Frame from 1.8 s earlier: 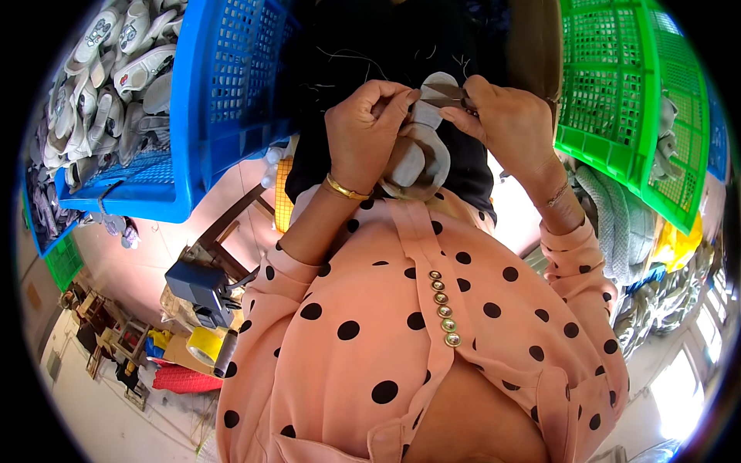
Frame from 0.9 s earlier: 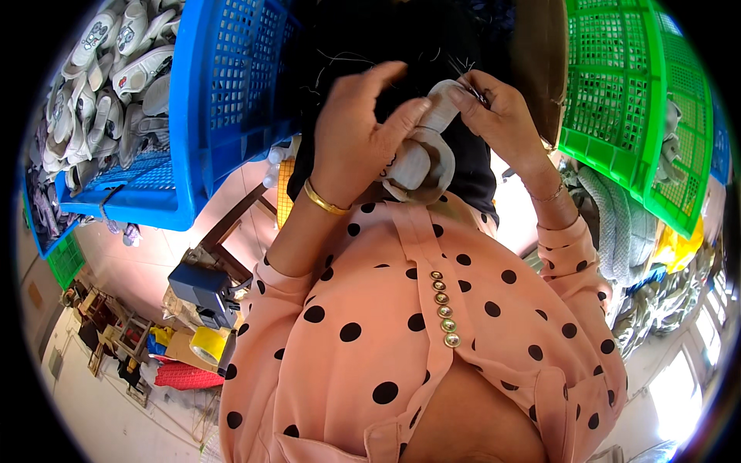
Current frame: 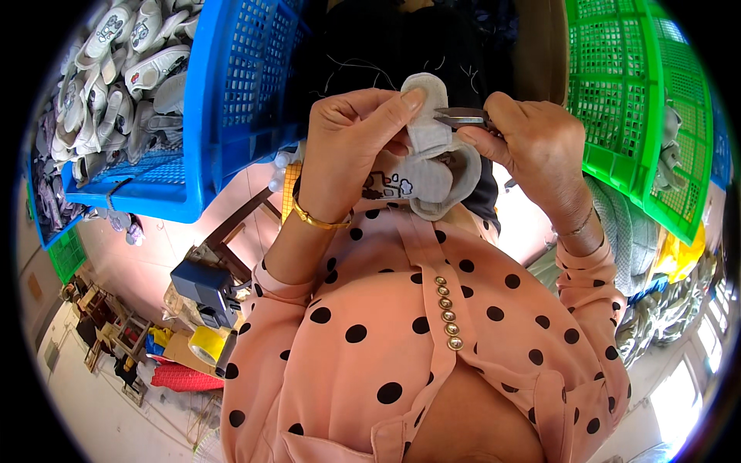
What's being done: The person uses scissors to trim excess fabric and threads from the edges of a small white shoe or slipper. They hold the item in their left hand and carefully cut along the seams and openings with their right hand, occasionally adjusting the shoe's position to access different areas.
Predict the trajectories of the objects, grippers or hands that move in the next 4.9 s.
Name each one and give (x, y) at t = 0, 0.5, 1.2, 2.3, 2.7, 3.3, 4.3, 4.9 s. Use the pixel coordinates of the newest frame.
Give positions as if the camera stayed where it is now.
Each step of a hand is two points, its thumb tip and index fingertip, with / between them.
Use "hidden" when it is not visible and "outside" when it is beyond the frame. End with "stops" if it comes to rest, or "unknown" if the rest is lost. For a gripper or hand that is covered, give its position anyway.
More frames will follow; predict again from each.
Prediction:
small white shoe with tractor print: (426, 168) (428, 177) (430, 174) (437, 186) (418, 204) (420, 207) (431, 199) (434, 185)
small metal thread scissors: (468, 118) (468, 120) (503, 60) (484, 73) (461, 161) (445, 162) (468, 119) (480, 114)
left hand: (416, 97)/(423, 107) (415, 101)/(422, 110) (418, 109)/(424, 120) (439, 127)/(430, 147) (410, 138)/(410, 157) (408, 142)/(414, 153) (419, 141)/(409, 113) (384, 116)/(398, 88)
right hand: (460, 134)/(503, 128) (458, 138)/(496, 126) (505, 73)/(513, 60) (460, 89)/(455, 95) (444, 180)/(486, 165) (446, 175)/(480, 165) (445, 149)/(435, 147) (458, 135)/(450, 136)

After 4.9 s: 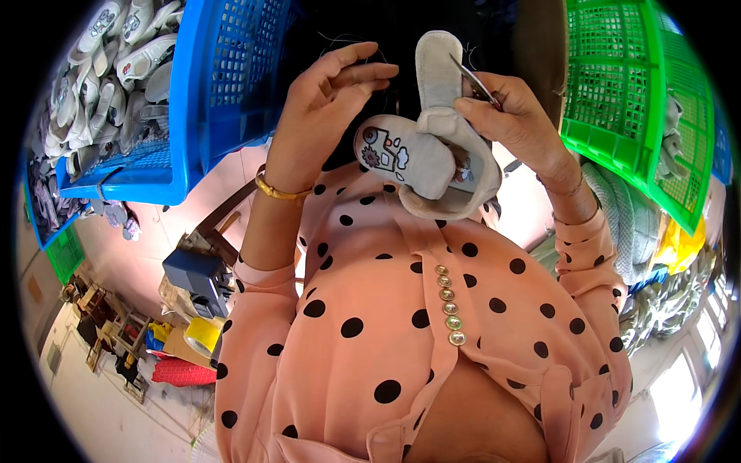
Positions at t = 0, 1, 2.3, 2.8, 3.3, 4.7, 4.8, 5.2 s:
small white shoe with tractor print: (431, 160) (423, 120) (446, 118) (431, 159) (426, 172) (434, 161) (431, 163) (426, 159)
small metal thread scissors: (478, 84) (493, 92) (478, 104) (484, 119) (482, 118) (466, 115) (463, 117) (458, 112)
left hand: (376, 87)/(391, 60) (396, 88)/(395, 83) (440, 158)/(427, 144) (426, 130)/(435, 120) (442, 125)/(443, 117) (434, 124)/(437, 118) (430, 125)/(434, 117) (424, 124)/(428, 118)
right hand: (455, 106)/(447, 109) (478, 103)/(486, 82) (471, 116)/(474, 90) (479, 129)/(485, 131) (469, 123)/(481, 127) (501, 127)/(502, 124) (503, 129)/(501, 125) (495, 126)/(493, 124)

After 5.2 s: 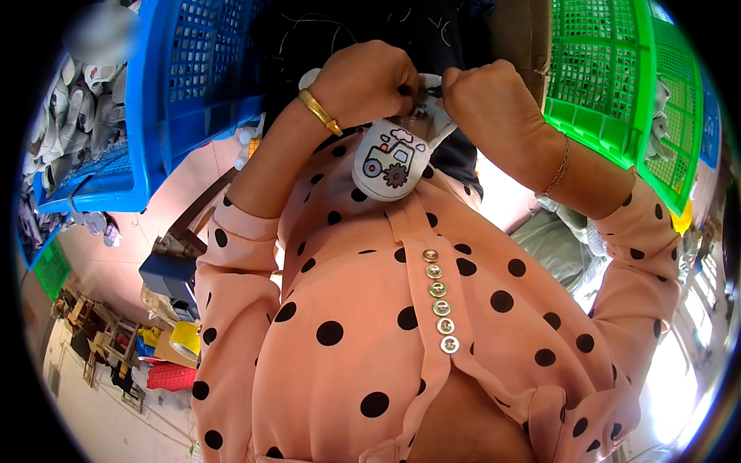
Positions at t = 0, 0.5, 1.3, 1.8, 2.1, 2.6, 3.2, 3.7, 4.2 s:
small white shoe with tractor print: (403, 141) (402, 145) (436, 95) (428, 74) (439, 109) (390, 165) (383, 167) stops
small metal thread scissors: (435, 90) (436, 88) (479, 105) (505, 73) (481, 76) (439, 115) (425, 130) (415, 127) (418, 134)
left hand: (400, 104)/(404, 97) (405, 101)/(405, 95) (414, 79)/(408, 77) (349, 60)/(343, 47) (422, 83)/(430, 52) (384, 132)/(390, 129) (369, 125)/(380, 126) stops
right hand: (476, 105)/(473, 103) (473, 106)/(470, 107) (469, 112)/(469, 105) (474, 73)/(476, 76) (449, 76)/(452, 72) (413, 125)/(415, 125) (416, 148)/(456, 137) (407, 143)/(441, 131) (408, 149)/(440, 138)

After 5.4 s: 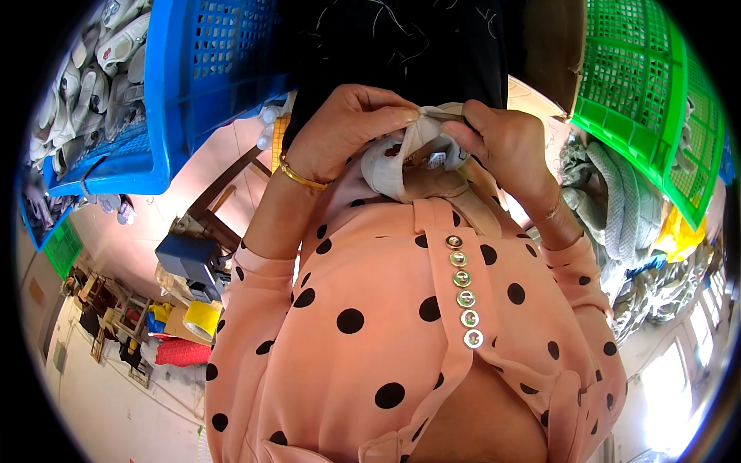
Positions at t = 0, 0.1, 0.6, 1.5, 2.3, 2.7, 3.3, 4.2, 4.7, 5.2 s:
small metal thread scissors: (452, 116) (467, 98) (469, 104) (464, 115) (455, 113) (458, 88) (456, 117) (451, 116) (447, 115) (435, 115)
left hand: (411, 114)/(420, 112) (415, 115)/(423, 113) (434, 109)/(436, 101) (403, 113)/(412, 115) (396, 112)/(406, 112) (409, 121)/(417, 118) (394, 116)/(407, 112) (399, 115)/(411, 113) (401, 116)/(412, 114) (410, 119)/(419, 118)
right hand: (444, 130)/(476, 127) (455, 118)/(470, 118) (451, 121)/(452, 118) (447, 132)/(479, 115) (438, 130)/(478, 124) (452, 104)/(461, 106) (448, 137)/(480, 124) (447, 135)/(484, 120) (446, 133)/(483, 114) (428, 125)/(440, 105)

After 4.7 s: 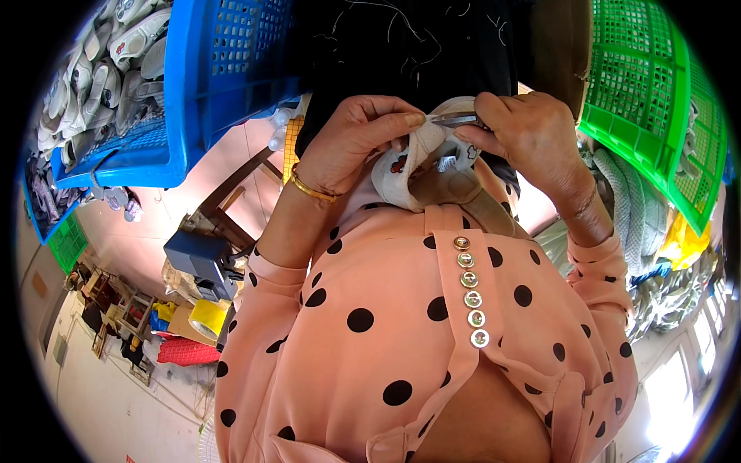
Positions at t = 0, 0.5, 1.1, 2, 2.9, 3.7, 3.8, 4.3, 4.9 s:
small white shoe with tractor print: (426, 160) (423, 162) (432, 154) (456, 118) (435, 103) (448, 85) (449, 96) (440, 114) (445, 117)
small metal thread scissors: (460, 119) (448, 119) (494, 62) (482, 86) (480, 97) (503, 52) (506, 57) (499, 107) (475, 107)
left hand: (415, 119)/(426, 117) (425, 122)/(432, 122) (418, 124)/(429, 119) (422, 116)/(432, 92) (400, 84)/(395, 68) (426, 44)/(439, 16) (416, 68)/(426, 27) (408, 99)/(425, 57) (413, 113)/(431, 71)
right hand: (459, 136)/(494, 119) (441, 128)/(453, 109) (474, 76)/(493, 64) (480, 100)/(470, 134) (455, 119)/(449, 118) (471, 58)/(475, 58) (475, 70)/(469, 77) (487, 120)/(514, 111) (471, 121)/(509, 121)

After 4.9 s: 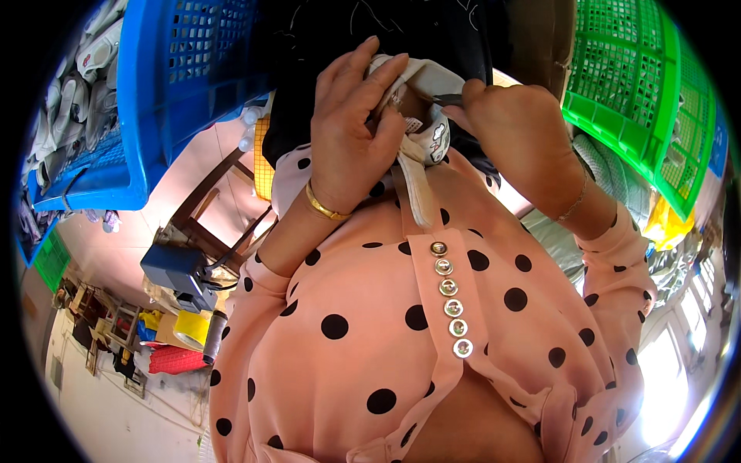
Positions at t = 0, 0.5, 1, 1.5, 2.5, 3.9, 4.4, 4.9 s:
small white shoe with tractor print: (419, 111) (417, 111) (417, 110) (419, 109) (427, 104) (450, 69) (433, 86) (424, 78)
small metal thread scissors: (452, 100) (445, 97) (442, 96) (447, 96) (468, 69) (536, 78) (509, 91) (494, 99)
left hand: (385, 108)/(403, 63) (384, 109)/(399, 63) (382, 110)/(398, 62) (382, 107)/(402, 62) (418, 100)/(424, 84) (407, 78)/(403, 55) (404, 54)/(395, 71) (397, 61)/(386, 65)
right hand: (447, 115)/(488, 114) (449, 109)/(479, 102) (448, 108)/(476, 100) (449, 107)/(484, 100) (448, 77)/(447, 88) (503, 83)/(503, 93) (472, 96)/(470, 97) (461, 97)/(461, 98)

